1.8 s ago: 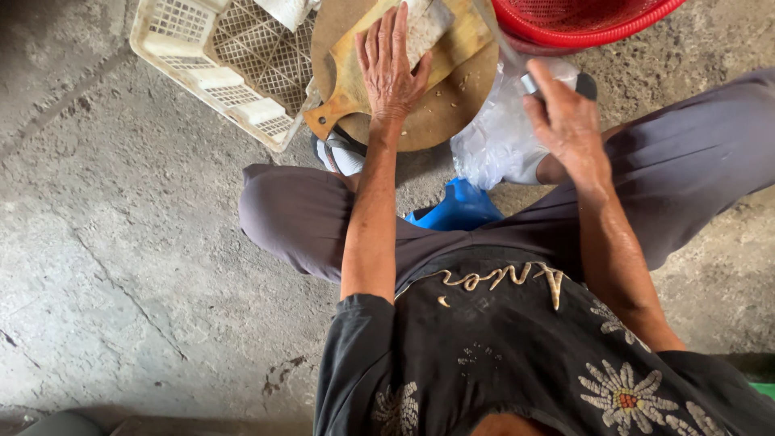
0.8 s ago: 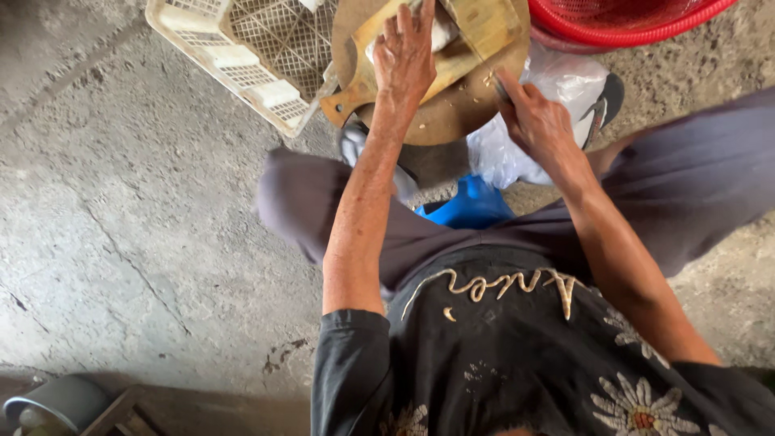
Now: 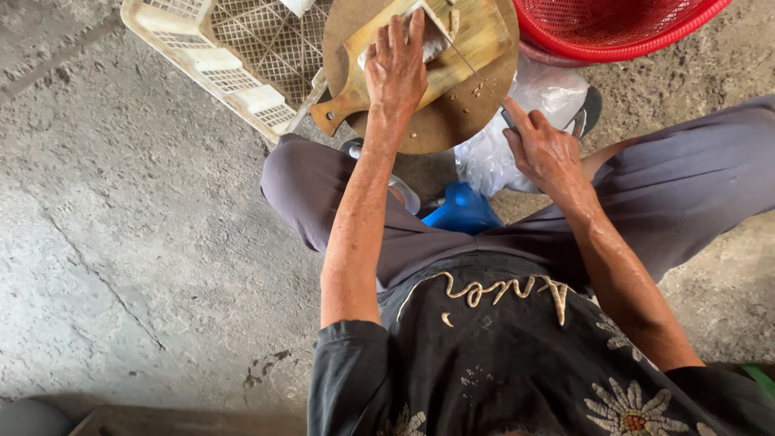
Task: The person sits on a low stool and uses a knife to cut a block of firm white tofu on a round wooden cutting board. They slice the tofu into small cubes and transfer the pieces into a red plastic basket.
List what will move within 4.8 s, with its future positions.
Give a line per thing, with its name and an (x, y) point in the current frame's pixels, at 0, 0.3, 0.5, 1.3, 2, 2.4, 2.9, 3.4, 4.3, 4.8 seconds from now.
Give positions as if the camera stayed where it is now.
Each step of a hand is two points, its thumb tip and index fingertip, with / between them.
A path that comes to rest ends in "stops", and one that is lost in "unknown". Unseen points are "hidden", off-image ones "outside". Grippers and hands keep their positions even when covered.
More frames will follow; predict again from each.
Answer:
knife with dark wooden handle: (472, 70) (458, 53) (473, 70) (476, 68) (465, 57) (465, 66) (491, 63) (458, 51) (478, 62) (472, 71)
left hand: (413, 51)/(414, 9) (414, 52)/(414, 10) (414, 52)/(412, 11) (417, 54)/(411, 11) (421, 56)/(411, 7) (418, 56)/(410, 10) (422, 58)/(412, 12) (424, 59)/(410, 7) (426, 60)/(410, 11) (415, 57)/(412, 14)
right hand: (507, 134)/(508, 101) (487, 108)/(486, 70) (506, 127)/(509, 89) (502, 122)/(505, 86) (496, 120)/(494, 81) (494, 120)/(491, 83) (508, 121)/(512, 79) (482, 104)/(480, 66) (505, 119)/(506, 81) (507, 132)/(506, 98)

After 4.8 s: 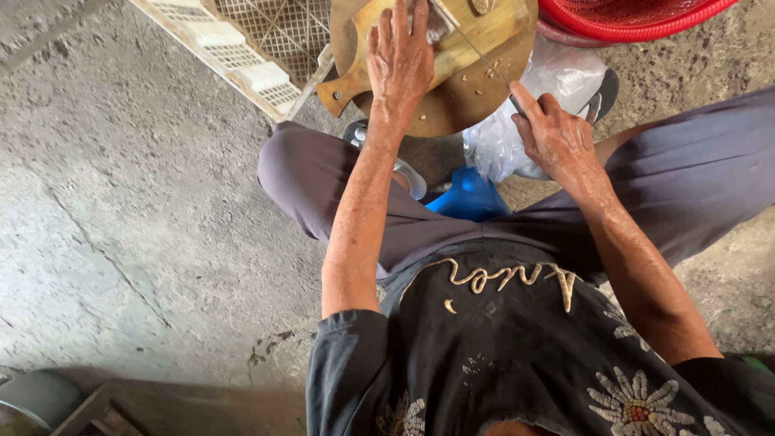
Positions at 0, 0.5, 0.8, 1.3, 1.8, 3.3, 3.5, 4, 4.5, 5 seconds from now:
knife with dark wooden handle: (481, 56) (481, 49) (479, 54) (489, 47) (460, 36) (462, 43) (480, 38) (479, 30) (477, 39) (464, 19)
right hand: (515, 122)/(517, 86) (508, 108)/(508, 69) (510, 116)/(508, 77) (512, 110)/(517, 69) (485, 89)/(484, 50) (491, 98)/(490, 59) (509, 102)/(513, 62) (507, 96)/(511, 52) (502, 98)/(506, 56) (496, 87)/(491, 44)

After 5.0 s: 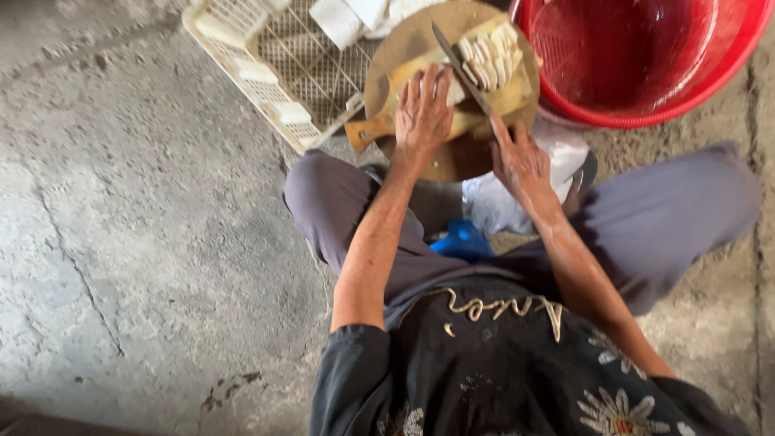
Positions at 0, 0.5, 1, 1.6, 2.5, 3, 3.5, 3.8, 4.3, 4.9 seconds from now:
knife with dark wooden handle: (475, 91) (475, 90) (483, 107) (483, 107) (483, 107) (483, 107) (484, 106) (563, 89) (502, 114) (504, 114)
white tofu block: (442, 90) (449, 91) (451, 92) (449, 92) (446, 94) (446, 92) (448, 91) (452, 86) (461, 86) (464, 89)
right hand: (495, 147)/(494, 112) (489, 149)/(488, 118) (559, 105)/(570, 72) (552, 112)/(551, 69) (551, 111)/(547, 64) (538, 120)/(536, 98) (506, 154)/(508, 114) (561, 124)/(582, 94) (523, 163)/(530, 131) (521, 163)/(527, 130)

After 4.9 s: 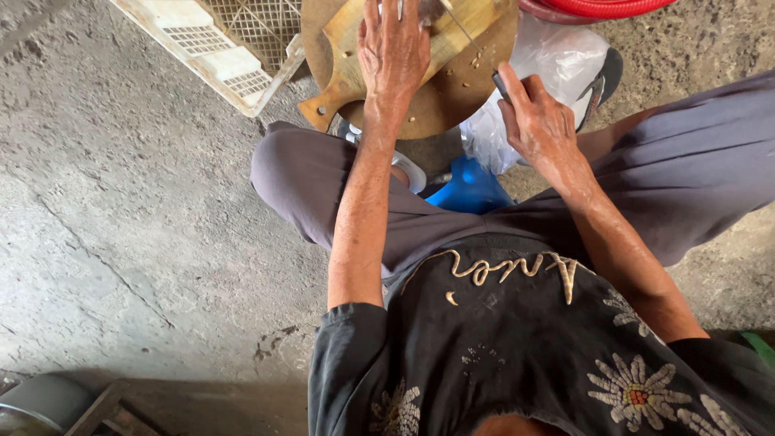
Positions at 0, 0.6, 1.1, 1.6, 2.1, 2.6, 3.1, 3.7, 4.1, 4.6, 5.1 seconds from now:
knife with dark wooden handle: (470, 42) (467, 39) (465, 30) (467, 36) (474, 40) (458, 22) (474, 34) (457, 25) (482, 40) (459, 29) (468, 46)
right hand: (499, 102)/(500, 61) (506, 105)/(506, 63) (496, 91)/(493, 48) (505, 105)/(504, 64) (512, 106)/(512, 67) (493, 85)/(488, 44) (507, 98)/(506, 60) (490, 88)/(486, 45) (512, 96)/(509, 58) (493, 92)/(488, 53) (509, 111)/(505, 74)

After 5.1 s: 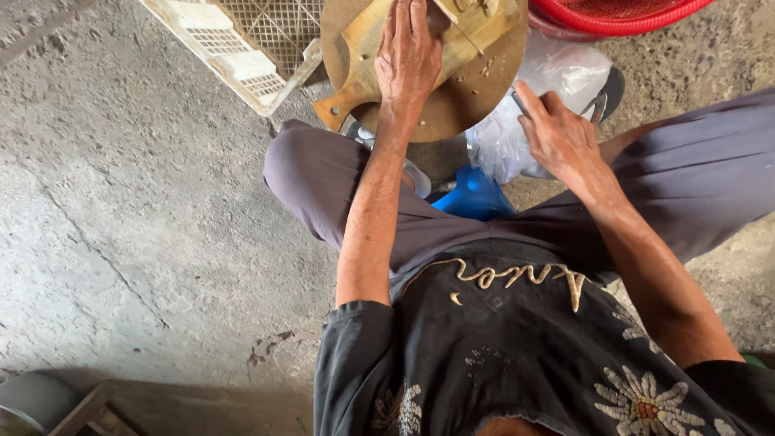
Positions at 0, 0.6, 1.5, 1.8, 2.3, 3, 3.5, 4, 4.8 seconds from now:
knife with dark wooden handle: (482, 53) (494, 51) (496, 47) (481, 55) (481, 50) (471, 45) (471, 55) (500, 52) (498, 50)
right hand: (520, 118)/(517, 81) (527, 117)/(528, 78) (523, 109)/(525, 69) (522, 122)/(518, 84) (514, 110)/(512, 71) (507, 105)/(501, 68) (510, 112)/(503, 77) (528, 113)/(529, 74) (526, 111)/(525, 70)

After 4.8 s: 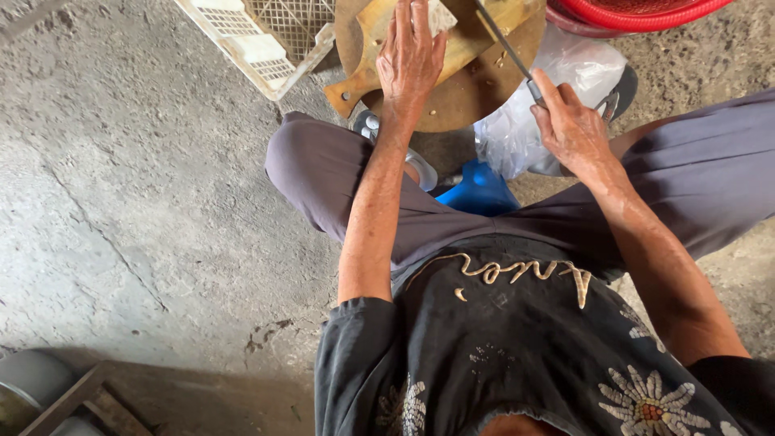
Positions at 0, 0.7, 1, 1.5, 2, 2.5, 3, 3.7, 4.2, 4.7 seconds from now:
knife with dark wooden handle: (507, 46) (483, 49) (583, 10) (575, 9) outside outside (491, 43) (481, 30) (496, 50) (494, 47)
right hand: (533, 109)/(534, 68) (515, 107)/(512, 67) (576, 40)/outside (579, 51)/(599, 6) (594, 19)/outside (588, 34)/outside (523, 107)/(528, 68) (506, 83)/(505, 44) (531, 113)/(534, 74) (525, 109)/(525, 68)

